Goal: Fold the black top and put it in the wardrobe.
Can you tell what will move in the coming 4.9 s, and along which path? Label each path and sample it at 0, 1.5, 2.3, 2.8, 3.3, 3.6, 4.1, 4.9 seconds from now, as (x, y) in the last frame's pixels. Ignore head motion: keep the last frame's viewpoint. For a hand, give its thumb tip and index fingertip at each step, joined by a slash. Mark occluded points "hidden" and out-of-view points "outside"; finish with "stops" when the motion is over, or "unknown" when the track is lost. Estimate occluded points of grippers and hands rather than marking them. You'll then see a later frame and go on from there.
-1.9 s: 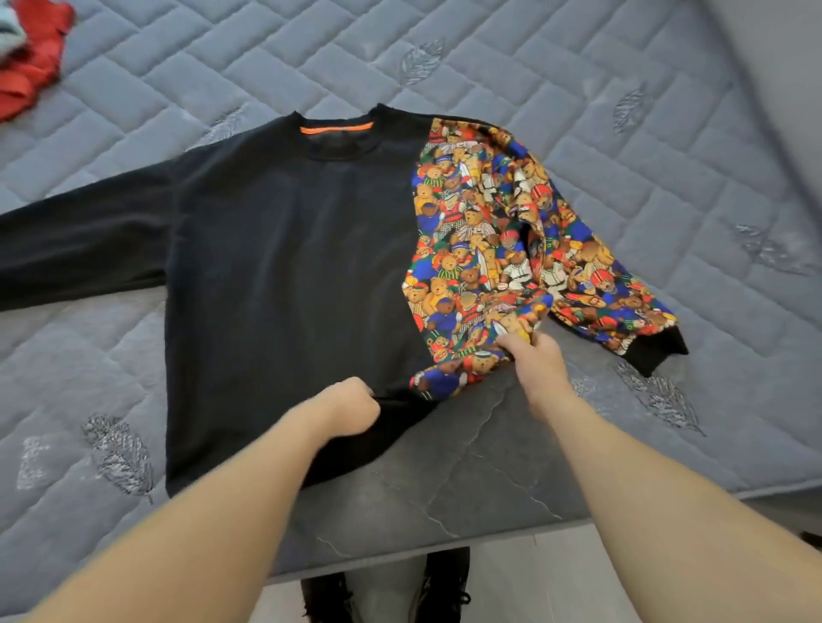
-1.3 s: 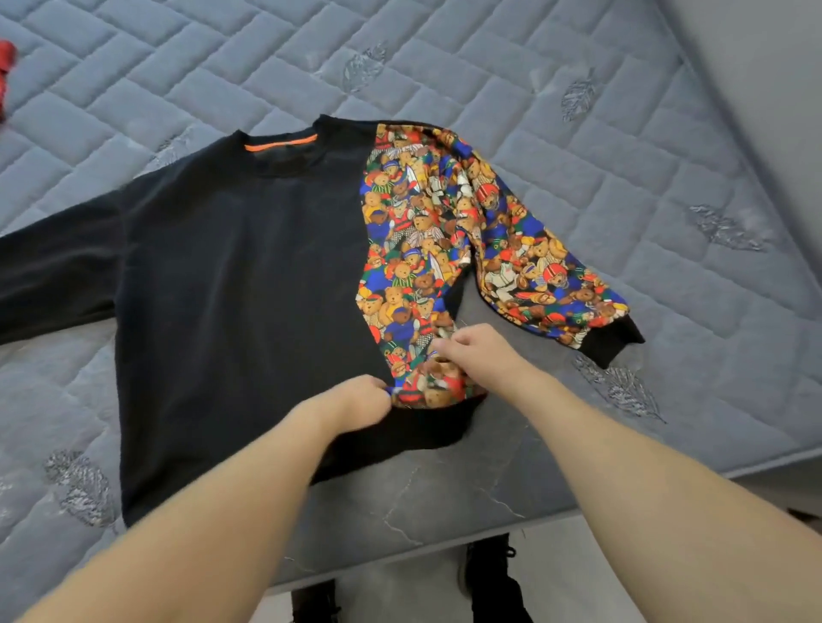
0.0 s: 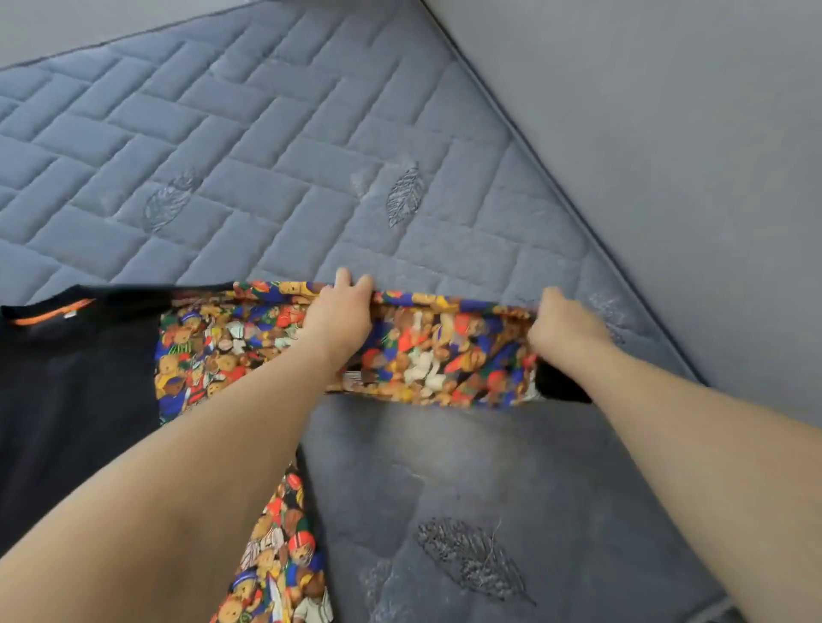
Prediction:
black sweatshirt with teddy bear print: (84, 443) (91, 431) (65, 496) outside outside outside (106, 525) (129, 519)
left hand: (359, 306)/(362, 293) (28, 321)/(20, 306) (13, 408)/(27, 397) outside outside outside (118, 411)/(119, 374) (175, 405)/(162, 344)
right hand: (544, 323)/(549, 308) (116, 285)/(143, 275) (119, 362)/(130, 355) outside outside outside (161, 278)/(191, 318) (258, 298)/(255, 289)

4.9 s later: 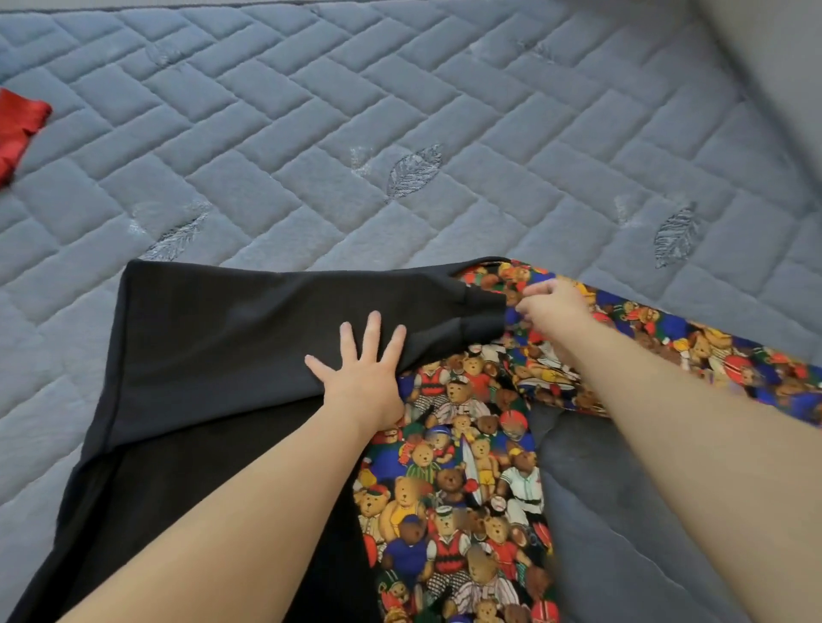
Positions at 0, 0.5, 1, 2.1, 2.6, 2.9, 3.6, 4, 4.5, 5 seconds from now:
black sweatshirt with teddy bear print: (340, 501) (363, 425) (487, 366) (281, 471) (279, 465) (298, 469) (290, 542) (277, 580) (177, 614) (264, 390)
left hand: (400, 389)/(405, 321) (666, 379)/(664, 348) (781, 357)/(791, 363) (204, 337)/(159, 347) (159, 324)/(142, 289) (244, 368)/(234, 329) outside outside outside (29, 263)/(52, 281)
right hand: (519, 304)/(517, 293) (790, 446)/(784, 460) (785, 454)/(772, 466) (302, 378)/(328, 331) (383, 358)/(428, 330) (386, 373)/(425, 341) outside outside (541, 582)/(564, 531) (472, 269)/(488, 266)

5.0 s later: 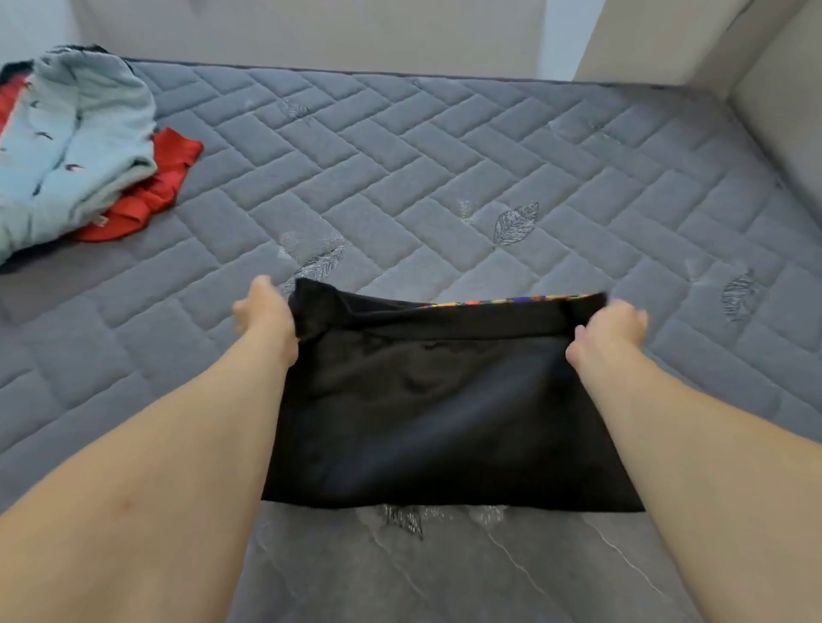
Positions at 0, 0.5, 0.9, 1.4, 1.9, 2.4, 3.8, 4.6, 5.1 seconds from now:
black sweatshirt with teddy bear print: (443, 398) (447, 399) (450, 389) (440, 403) (405, 420) outside (415, 505) (419, 492) (527, 491)
left hand: (268, 281)/(263, 296) (304, 295)/(299, 304) (310, 298)/(302, 304) (295, 346)/(277, 352) (294, 431)/(291, 415) outside (302, 448)/(302, 442) (304, 432)/(310, 437) (444, 423)/(445, 413)
right hand: (623, 314)/(622, 312) (446, 329)/(460, 305) (448, 319)/(459, 311) (416, 318)/(413, 288) (306, 339)/(304, 332) outside (421, 382)/(408, 375) (387, 391)/(397, 372) (551, 411)/(612, 407)

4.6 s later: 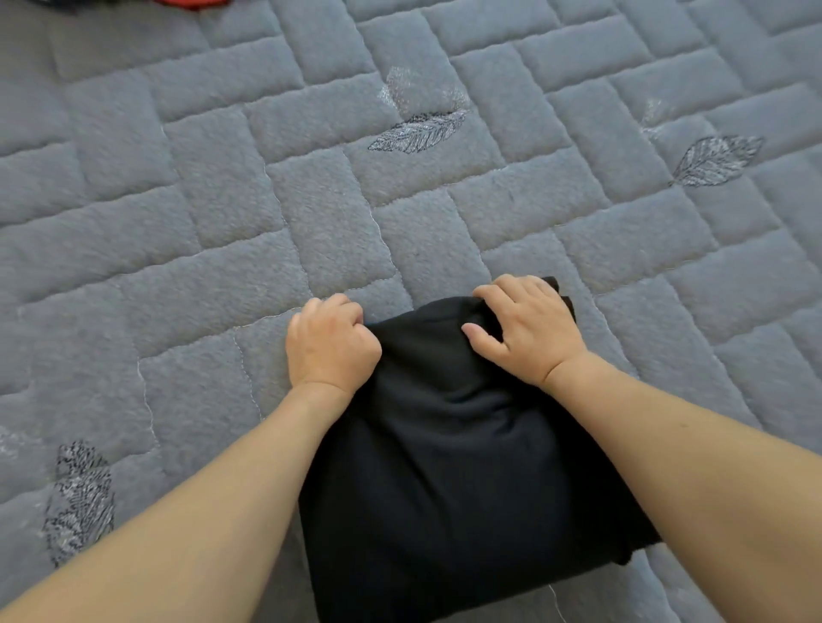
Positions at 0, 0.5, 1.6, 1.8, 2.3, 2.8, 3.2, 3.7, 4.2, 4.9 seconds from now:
black sweatshirt with teddy bear print: (462, 456) (569, 452) hidden hidden hidden hidden hidden hidden hidden hidden
left hand: (348, 330)/(352, 338) (633, 439)/(623, 414) unknown
right hand: (466, 321)/(481, 301) outside unknown

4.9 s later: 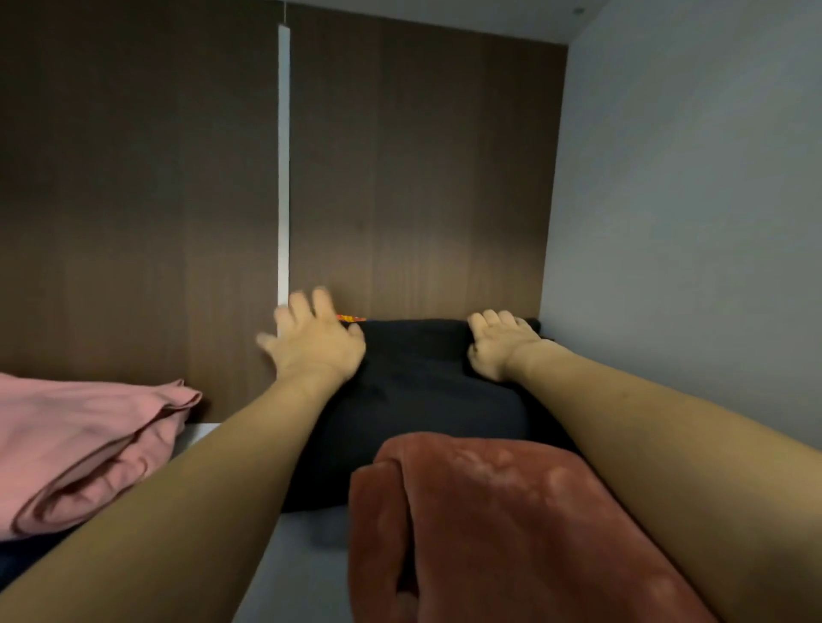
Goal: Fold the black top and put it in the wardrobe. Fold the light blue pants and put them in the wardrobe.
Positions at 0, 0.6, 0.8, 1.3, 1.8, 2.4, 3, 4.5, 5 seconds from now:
black sweatshirt with teddy bear print: (417, 392) (429, 390) (444, 403) (263, 579) (263, 579) (263, 579) hidden hidden hidden
left hand: (352, 324)/(320, 295) (403, 333)/(379, 290) (439, 382)/(416, 344) (366, 308)/(350, 235) outside unknown
right hand: (471, 345)/(474, 330) (450, 350)/(462, 332) (450, 360)/(460, 335) (457, 320)/(463, 278) (49, 298)/(139, 177) unknown

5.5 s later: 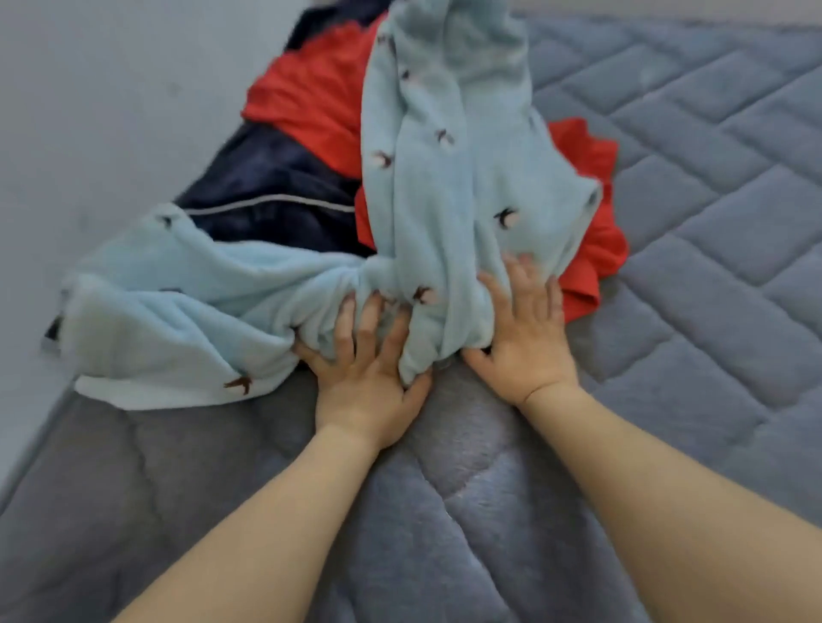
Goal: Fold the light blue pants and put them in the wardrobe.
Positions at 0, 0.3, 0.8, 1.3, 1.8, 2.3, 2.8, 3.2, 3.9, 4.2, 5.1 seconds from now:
light blue fleece pants: (417, 276) (424, 277) (418, 274) (467, 514) outside outside outside hidden hidden hidden hidden
left hand: (430, 360)/(404, 297) (427, 353)/(401, 293) (423, 341)/(406, 295) outside/(437, 604) outside outside outside unknown
right hand: (458, 337)/(479, 266) (454, 331)/(484, 266) (473, 317)/(488, 272) outside/(541, 614) outside outside outside unknown

